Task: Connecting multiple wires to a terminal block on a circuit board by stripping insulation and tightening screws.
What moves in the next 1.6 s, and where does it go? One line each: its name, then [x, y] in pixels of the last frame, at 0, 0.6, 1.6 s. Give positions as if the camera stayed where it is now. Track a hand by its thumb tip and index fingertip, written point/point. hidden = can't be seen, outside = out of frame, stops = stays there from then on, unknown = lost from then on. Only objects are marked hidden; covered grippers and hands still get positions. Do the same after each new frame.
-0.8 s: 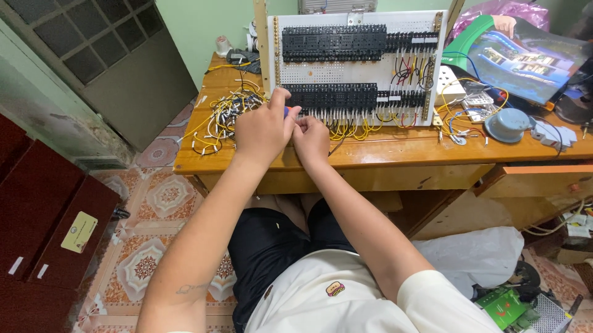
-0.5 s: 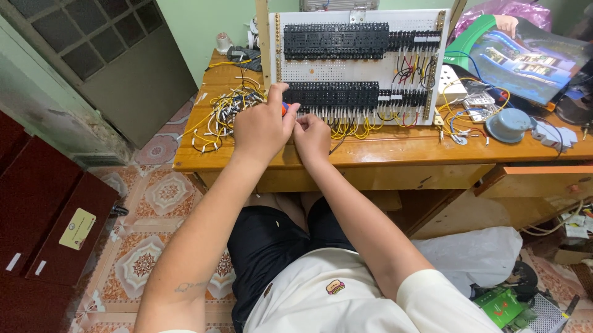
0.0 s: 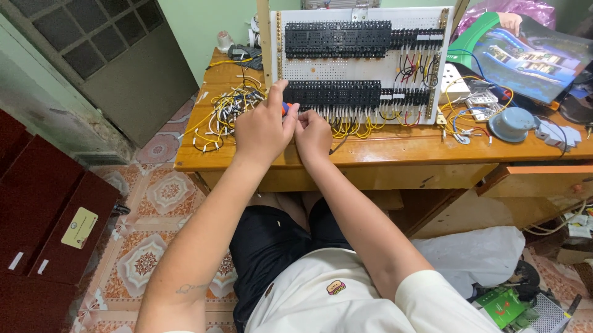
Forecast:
left hand: [296, 107]/[285, 84] [291, 105]/[282, 80] [291, 115]/[300, 80]

